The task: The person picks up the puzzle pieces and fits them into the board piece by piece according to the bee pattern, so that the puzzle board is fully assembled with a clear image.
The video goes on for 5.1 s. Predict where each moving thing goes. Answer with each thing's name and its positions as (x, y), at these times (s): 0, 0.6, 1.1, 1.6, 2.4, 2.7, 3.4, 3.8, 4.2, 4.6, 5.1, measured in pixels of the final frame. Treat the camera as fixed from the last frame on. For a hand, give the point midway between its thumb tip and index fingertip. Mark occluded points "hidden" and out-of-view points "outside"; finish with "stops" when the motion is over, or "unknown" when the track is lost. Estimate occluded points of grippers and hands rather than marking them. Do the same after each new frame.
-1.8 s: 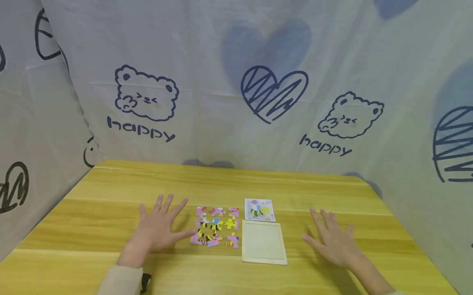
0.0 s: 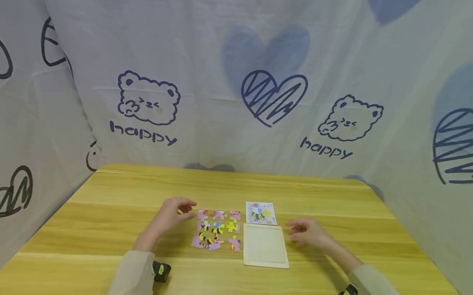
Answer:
pink corner puzzle piece with red flower: (203, 215) (203, 215) (203, 215) (203, 215) (204, 215) (204, 214) (202, 212) (203, 211) (213, 208) (228, 209) (244, 215)
left hand: (197, 206) (197, 203) (199, 201) (201, 206) (202, 211) (201, 210) (200, 210) (201, 203) (212, 201) (225, 202) (240, 206)

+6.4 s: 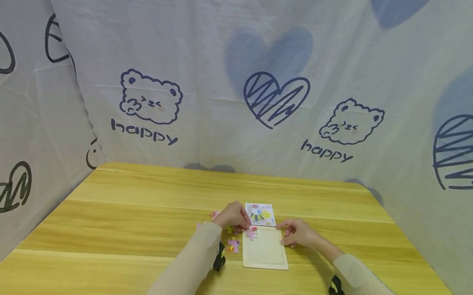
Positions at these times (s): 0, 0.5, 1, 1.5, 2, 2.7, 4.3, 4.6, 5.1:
left hand: (247, 222) (246, 227) (246, 227) (246, 228) (251, 230) (246, 223) (215, 209) stops

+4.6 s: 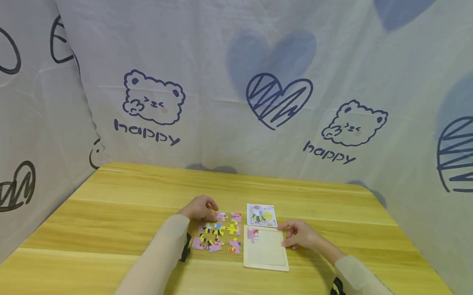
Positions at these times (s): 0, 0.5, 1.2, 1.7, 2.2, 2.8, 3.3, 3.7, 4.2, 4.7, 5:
pink edge puzzle piece: (221, 216) (221, 215) (221, 216) (229, 213) (242, 215) (257, 224) (263, 231) stops
left hand: (217, 211) (216, 212) (216, 208) (223, 206) (238, 208) (251, 215) (257, 221) (256, 223) (256, 225) (256, 229) (256, 231)

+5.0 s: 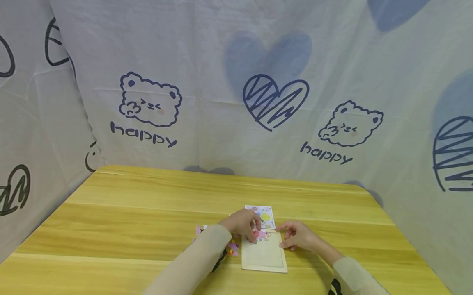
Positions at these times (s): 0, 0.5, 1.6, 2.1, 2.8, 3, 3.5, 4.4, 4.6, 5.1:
left hand: (254, 232) (256, 233) (257, 234) (255, 233) (254, 233) (255, 232) (254, 232) (240, 215) (238, 211) (232, 212)

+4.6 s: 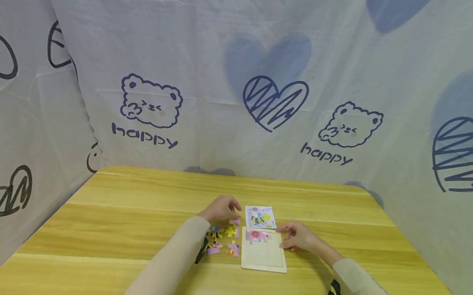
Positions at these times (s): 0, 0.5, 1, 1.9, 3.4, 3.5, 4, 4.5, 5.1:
pink corner puzzle piece with yellow tab: (235, 220) (235, 220) (235, 220) (233, 219) (242, 211) (244, 212) (253, 214) (265, 220) (273, 230)
left hand: (238, 212) (233, 213) (232, 215) (230, 216) (240, 207) (241, 207) (250, 208) (261, 214) (268, 222)

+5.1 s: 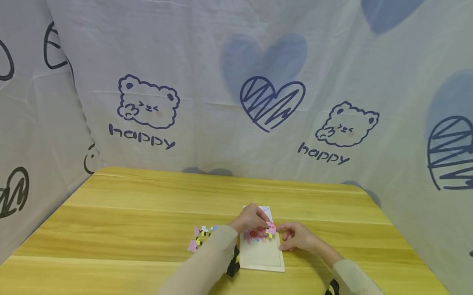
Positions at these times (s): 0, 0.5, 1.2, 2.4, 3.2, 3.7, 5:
left hand: (266, 222) (265, 228) (266, 233) (267, 234) (266, 233) (260, 220) (217, 205)

